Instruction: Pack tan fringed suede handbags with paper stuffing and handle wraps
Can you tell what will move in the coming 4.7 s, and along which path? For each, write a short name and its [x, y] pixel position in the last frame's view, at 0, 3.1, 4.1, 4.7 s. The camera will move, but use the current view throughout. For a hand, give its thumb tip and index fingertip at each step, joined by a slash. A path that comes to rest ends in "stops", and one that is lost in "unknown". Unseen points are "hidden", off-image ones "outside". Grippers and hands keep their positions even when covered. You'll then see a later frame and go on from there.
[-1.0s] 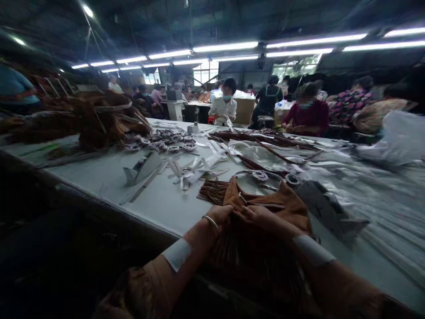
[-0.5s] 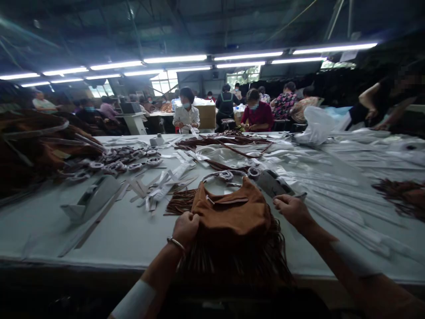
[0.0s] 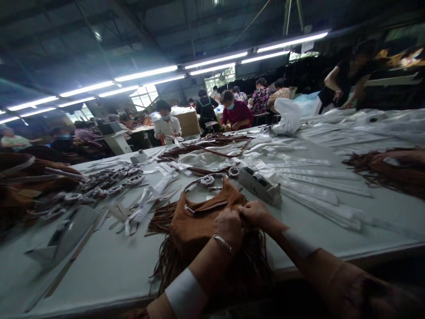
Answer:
tan fringed suede handbag: [209, 217] [217, 226] [216, 223] [215, 221]
left hand: [247, 230]/[238, 220] [186, 235]/[185, 236] [221, 249]/[216, 247] [221, 243]/[215, 243]
right hand: [240, 210]/[244, 217] [248, 221]/[250, 223] [249, 215]/[255, 213] [241, 235]/[236, 230]

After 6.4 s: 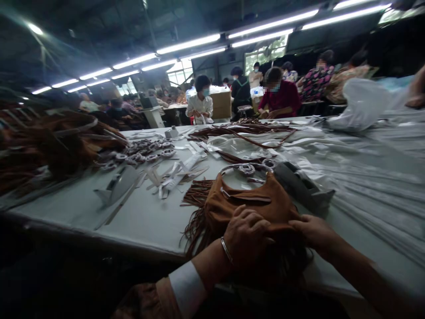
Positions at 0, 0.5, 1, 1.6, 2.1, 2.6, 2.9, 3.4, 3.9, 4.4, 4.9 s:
left hand: [267, 237]/[261, 226] [216, 215]/[211, 218] [217, 217]/[215, 216] [210, 215]/[209, 216] [210, 216]/[209, 218] [211, 213]/[206, 214] [249, 224]/[243, 208] [260, 228]/[249, 224] [261, 230]/[247, 223] [233, 236]/[228, 217] [229, 214]/[221, 219]

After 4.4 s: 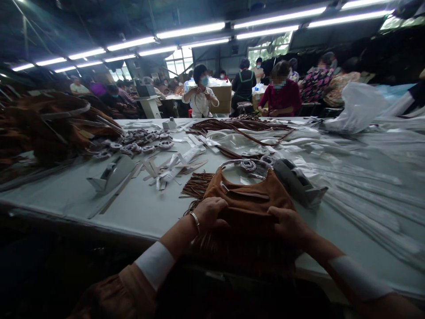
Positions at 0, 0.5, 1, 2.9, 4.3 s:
tan fringed suede handbag: [247, 208] [248, 208] [250, 211] [238, 202] [246, 210]
left hand: [232, 227]/[228, 209] [229, 206]/[220, 211] [247, 228]/[234, 215] [212, 202]/[216, 204] [229, 210]/[220, 212]
right hand: [269, 223]/[271, 223] [264, 214]/[269, 219] [259, 215]/[264, 218] [277, 224]/[272, 216] [276, 219]/[283, 226]

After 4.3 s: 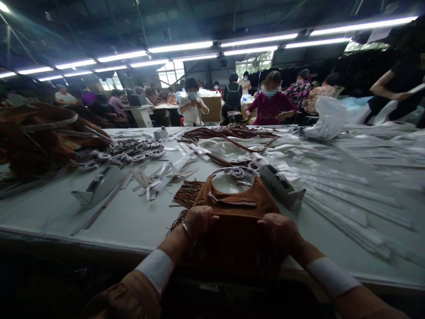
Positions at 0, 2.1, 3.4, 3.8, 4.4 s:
long white paper strip: hidden hidden hidden [85, 221] [243, 211]

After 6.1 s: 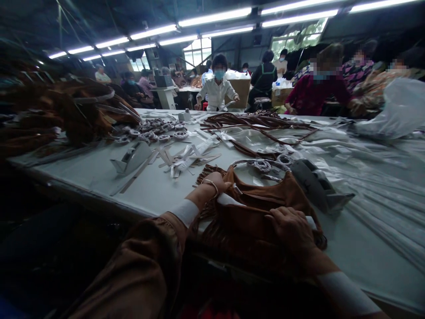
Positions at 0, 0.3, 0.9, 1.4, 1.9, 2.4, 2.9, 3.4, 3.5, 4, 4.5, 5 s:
right hand: [268, 216]/[271, 215] [269, 216]/[271, 214] [270, 214]/[274, 217] [292, 221]/[291, 215] [291, 219]/[288, 218] [275, 238]/[274, 229] [279, 246]/[266, 234] [275, 257]/[260, 245] [279, 255]/[267, 248] [264, 264]/[266, 244] [272, 257]/[260, 251] [263, 224]/[263, 231]

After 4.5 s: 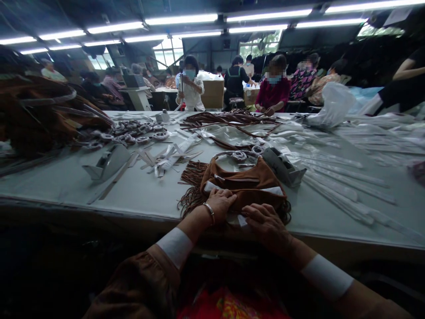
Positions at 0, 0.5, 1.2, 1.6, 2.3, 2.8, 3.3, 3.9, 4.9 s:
left hand: [228, 215]/[238, 198] [241, 212]/[239, 204] [239, 201]/[241, 201] [238, 200]/[238, 202] [236, 200]/[238, 201] [237, 199]/[239, 198] [235, 200]/[236, 201] [234, 198]/[235, 201] [236, 201]/[239, 203]
right hand: [251, 223]/[242, 222] [242, 199]/[243, 206] [240, 191]/[237, 195] [219, 178]/[219, 178] [225, 183]/[226, 184] [232, 179]/[231, 179] [236, 167]/[239, 170] [233, 168]/[234, 166] [242, 162]/[238, 164]

